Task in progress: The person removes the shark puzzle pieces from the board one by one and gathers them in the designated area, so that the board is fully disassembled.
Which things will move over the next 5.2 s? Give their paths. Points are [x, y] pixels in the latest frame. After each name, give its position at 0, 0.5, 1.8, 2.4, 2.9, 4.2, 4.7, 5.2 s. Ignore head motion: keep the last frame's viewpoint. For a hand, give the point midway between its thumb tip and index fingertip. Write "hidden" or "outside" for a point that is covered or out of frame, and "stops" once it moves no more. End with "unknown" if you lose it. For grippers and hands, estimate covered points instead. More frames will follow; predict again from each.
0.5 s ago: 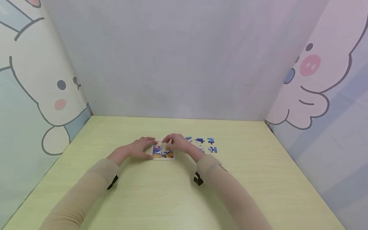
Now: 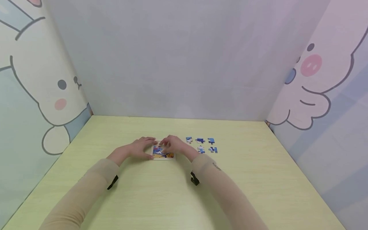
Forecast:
purple and blue puzzle piece: [157, 149] [157, 149] [158, 147] [168, 146] [182, 146] [191, 150] stops
right hand: [159, 150] [159, 151] [159, 147] [169, 144] [184, 145] [192, 146] [183, 145] [173, 149]

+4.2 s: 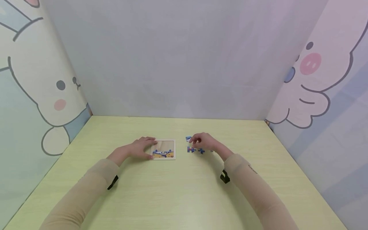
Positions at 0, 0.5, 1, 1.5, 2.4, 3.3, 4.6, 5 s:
orange and blue corner puzzle piece: [170, 154] [170, 154] [170, 154] [170, 154] [170, 155] [170, 153] [203, 149] [214, 153]
right hand: [191, 146] [183, 145] [173, 149] [168, 153] [169, 154] [169, 151] [203, 148] [214, 152]

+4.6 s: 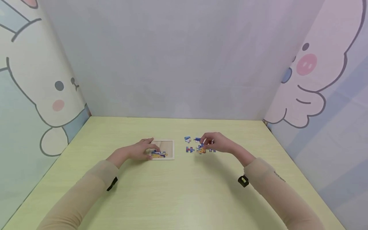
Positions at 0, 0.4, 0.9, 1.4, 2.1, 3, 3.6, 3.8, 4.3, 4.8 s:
orange and blue corner puzzle piece: [202, 149] [212, 153] [214, 158] stops
right hand: [202, 147] [212, 152] [216, 157] [213, 154] [193, 147] [167, 149] [161, 154] stops

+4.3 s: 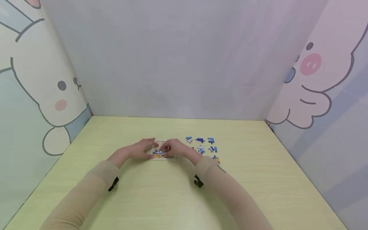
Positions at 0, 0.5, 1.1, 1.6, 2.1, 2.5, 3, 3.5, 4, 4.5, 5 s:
dark blue, white and yellow puzzle piece: [163, 154] [163, 154] [168, 153] [179, 151] [192, 151] [200, 155] [202, 160] stops
right hand: [161, 155] [161, 154] [167, 152] [177, 151] [192, 151] [200, 155] [203, 159] [201, 157] [193, 152] [181, 147] [167, 148]

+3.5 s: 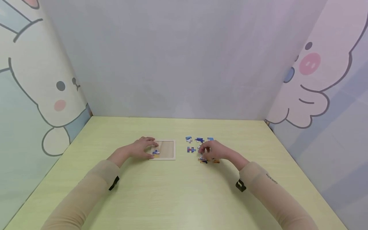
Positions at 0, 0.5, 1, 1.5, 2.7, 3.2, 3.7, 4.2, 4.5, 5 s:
yellow and blue corner puzzle piece: [156, 154] [156, 154] [156, 154] [156, 154] [156, 154] [156, 154] [156, 154] [158, 153] [163, 150] [172, 149]
right hand: [201, 157] [193, 152] [181, 147] [167, 148] [158, 154] [156, 155] [156, 152] [159, 150] [164, 148] [173, 148]

